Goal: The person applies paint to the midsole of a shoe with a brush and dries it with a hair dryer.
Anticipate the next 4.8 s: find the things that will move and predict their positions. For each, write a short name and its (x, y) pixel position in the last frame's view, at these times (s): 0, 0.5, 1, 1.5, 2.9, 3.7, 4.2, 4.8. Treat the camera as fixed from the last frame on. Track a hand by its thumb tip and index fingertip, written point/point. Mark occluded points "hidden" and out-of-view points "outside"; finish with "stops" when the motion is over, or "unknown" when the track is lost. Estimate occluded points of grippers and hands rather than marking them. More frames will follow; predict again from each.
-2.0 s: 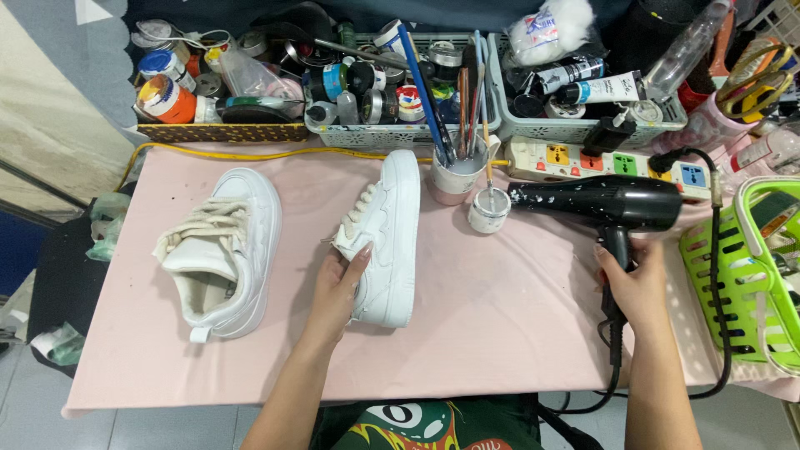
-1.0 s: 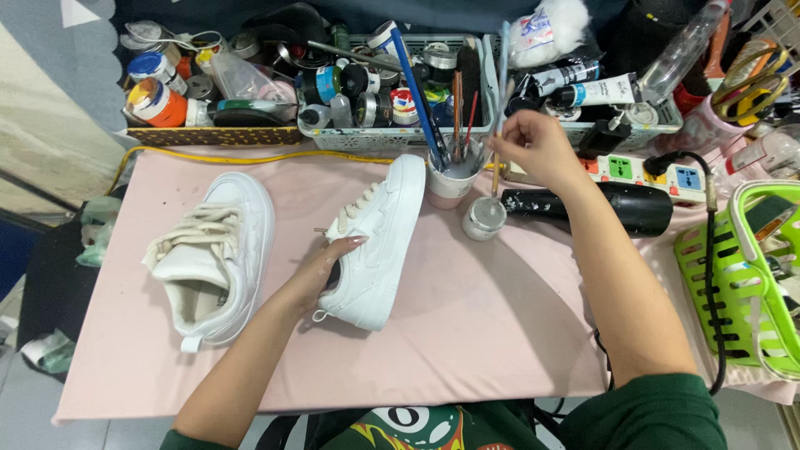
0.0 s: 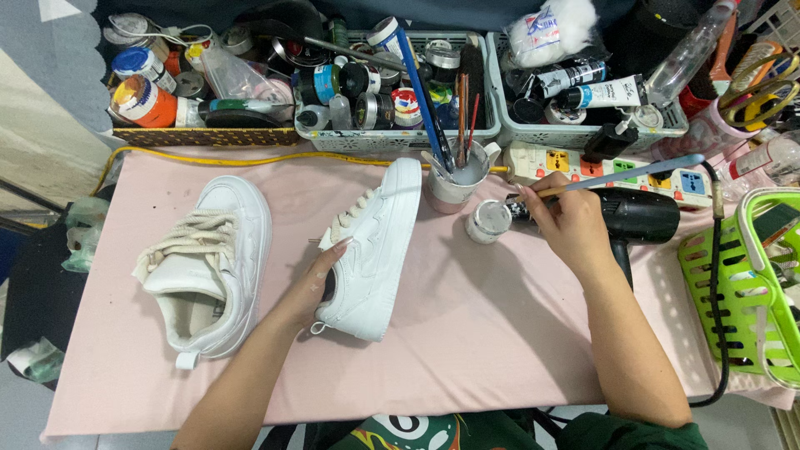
long blue-handled paintbrush: (595, 181) (624, 176) (632, 199) (604, 259) (611, 248) (621, 259) (598, 293) (584, 297)
right hand: (522, 195)/(533, 195) (545, 170)/(554, 195) (552, 185)/(559, 186) (542, 235)/(545, 228) (552, 223)/(555, 226) (571, 234)/(573, 235) (556, 264)/(565, 258) (550, 272)/(549, 271)

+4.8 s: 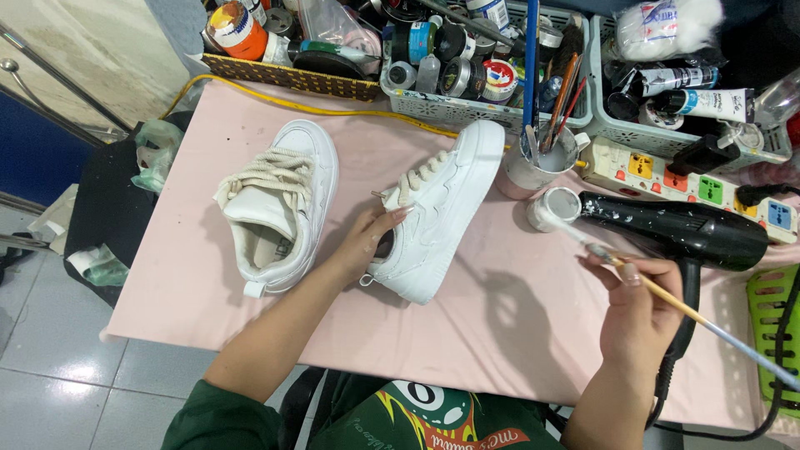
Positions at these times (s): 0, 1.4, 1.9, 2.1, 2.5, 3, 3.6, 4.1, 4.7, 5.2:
white sneaker: (440, 214) (425, 200) stops
long blue-handled paintbrush: (670, 300) (696, 250) (693, 202) (689, 207) (665, 287) (611, 330) (585, 355) (550, 366) (570, 367) (576, 362)
left hand: (400, 212)/(413, 213) (394, 207)/(405, 193) (395, 207)/(405, 191) (395, 206)/(407, 191) (396, 206)/(405, 189) (396, 208)/(406, 187) (394, 208)/(404, 190) stops
right hand: (631, 269)/(630, 268) (657, 221)/(658, 233) (610, 185)/(619, 201) (615, 191)/(623, 205) (607, 254)/(609, 259) (525, 289)/(533, 294) (497, 298)/(506, 308) (490, 319)/(502, 322) (497, 311)/(509, 319) (495, 304)/(502, 315)

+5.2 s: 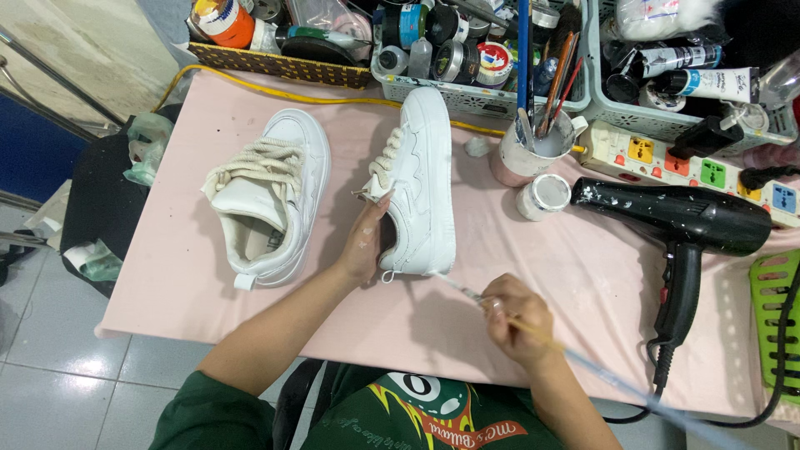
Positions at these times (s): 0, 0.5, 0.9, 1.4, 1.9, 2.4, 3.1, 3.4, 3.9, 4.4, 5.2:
long blue-handled paintbrush: (569, 354) (550, 365) (540, 362) (541, 359) (545, 331) (551, 343) (551, 349) (562, 330) (557, 336) (559, 349) (593, 363)
left hand: (385, 198)/(395, 183) (384, 199)/(397, 180) (385, 199)/(396, 179) (383, 198)/(397, 178) (382, 199)/(397, 179) (384, 196)/(397, 178) (385, 197)/(396, 178) (385, 199)/(399, 180) (384, 197)/(398, 179) (384, 198)/(396, 179) (371, 190)/(395, 177)
right hand: (487, 296)/(494, 307) (481, 310)/(487, 311) (501, 298)/(512, 308) (496, 292)/(508, 302) (499, 277)/(512, 289) (506, 281)/(520, 288) (483, 295)/(495, 300) (499, 262)/(503, 271) (510, 274)/(519, 286) (508, 280)/(515, 287) (515, 303)/(521, 307)

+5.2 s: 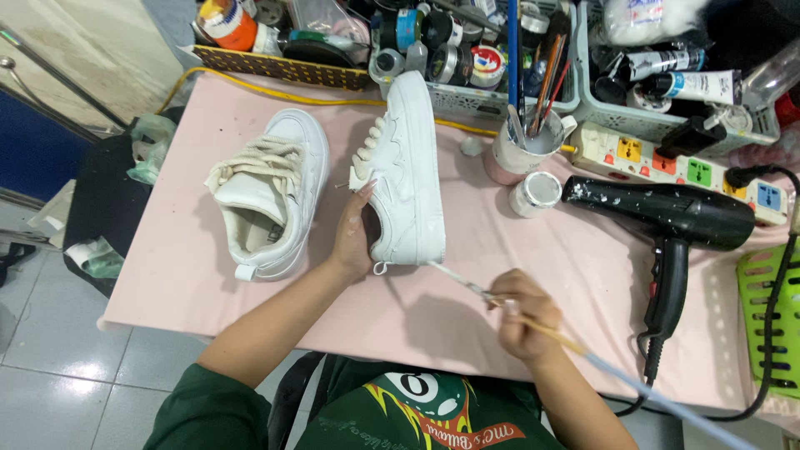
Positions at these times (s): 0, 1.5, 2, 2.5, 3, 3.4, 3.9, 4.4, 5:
white sneaker: (404, 175) (419, 158) stops
long blue-handled paintbrush: (581, 351) (595, 322) (560, 345) (595, 317) (533, 337) (555, 329) (560, 333) (569, 343) (563, 319)
left hand: (368, 187)/(391, 176) (385, 188)/(398, 172) stops
right hand: (506, 295)/(513, 299) (507, 264)/(516, 272) (480, 290)/(491, 290) (505, 258)/(514, 263) (486, 275)/(495, 283) (504, 262)/(507, 276) (501, 266)/(503, 279) (489, 286)/(497, 288) (496, 257)/(505, 260)

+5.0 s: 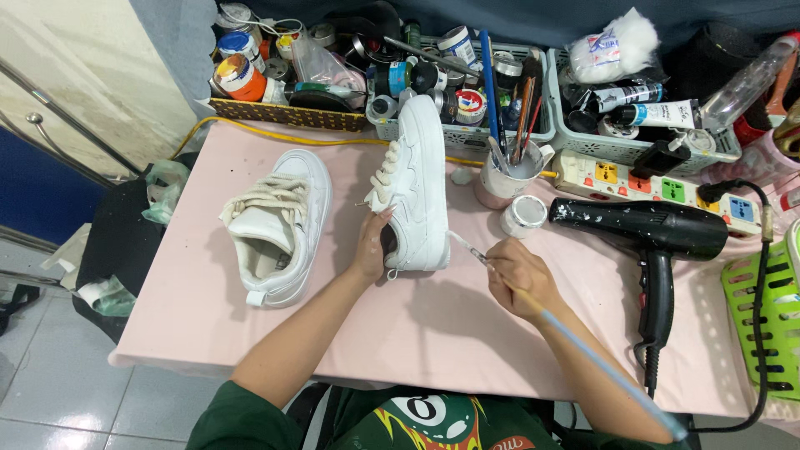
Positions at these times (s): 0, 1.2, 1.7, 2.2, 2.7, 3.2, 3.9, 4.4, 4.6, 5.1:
long blue-handled paintbrush: (552, 321) (521, 354) (533, 359) (561, 315) (565, 298) (576, 251) (542, 304) (530, 333) (575, 300) (572, 284)
left hand: (386, 211)/(400, 198) (385, 209)/(398, 196) (385, 211)/(398, 194) (385, 209)/(397, 194) (386, 210)/(398, 197) (385, 210)/(400, 194) (382, 220)/(399, 197) (385, 227)/(400, 206) stops
right hand: (488, 267)/(495, 270) (472, 299)/(482, 306) (468, 312)/(484, 315) (488, 272)/(491, 278) (478, 261)/(485, 265) (488, 235)/(494, 232) (486, 250)/(488, 246) (482, 284)/(487, 285) (493, 259)/(494, 264) (495, 245)/(497, 243)

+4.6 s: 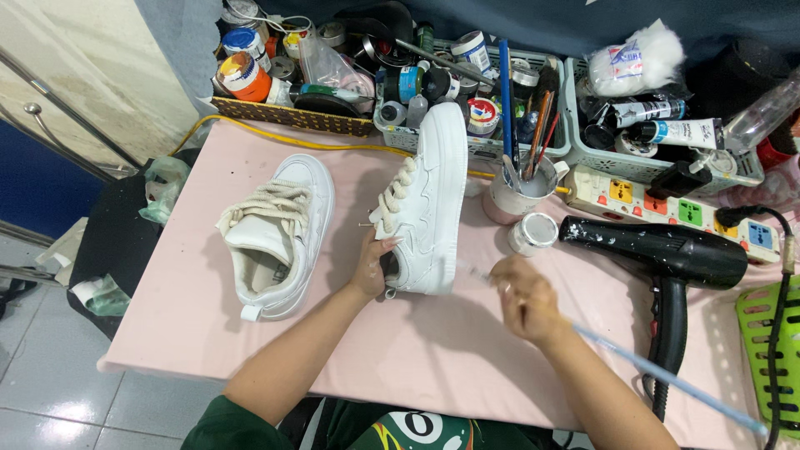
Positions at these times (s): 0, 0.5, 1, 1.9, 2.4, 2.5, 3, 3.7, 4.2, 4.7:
long blue-handled paintbrush: (588, 335) (585, 320) (584, 307) (591, 268) (573, 274) (541, 307) (518, 329) (588, 263) (571, 277) (572, 245)
left hand: (389, 244)/(406, 227) (386, 245)/(402, 224) (384, 243)/(400, 225) (384, 235)/(401, 212) (384, 233)/(404, 220) (384, 235)/(403, 219) (386, 236)/(402, 216) (386, 236)/(404, 214) (385, 237)/(404, 215) (374, 228)/(394, 219)
right hand: (501, 285)/(503, 291) (505, 272)/(507, 270) (508, 259)/(509, 248) (504, 230)/(509, 225) (497, 229)/(505, 232) (488, 239)/(500, 247) (478, 265)/(487, 269) (497, 233)/(498, 232) (492, 226)/(498, 223) (491, 219)/(496, 218)

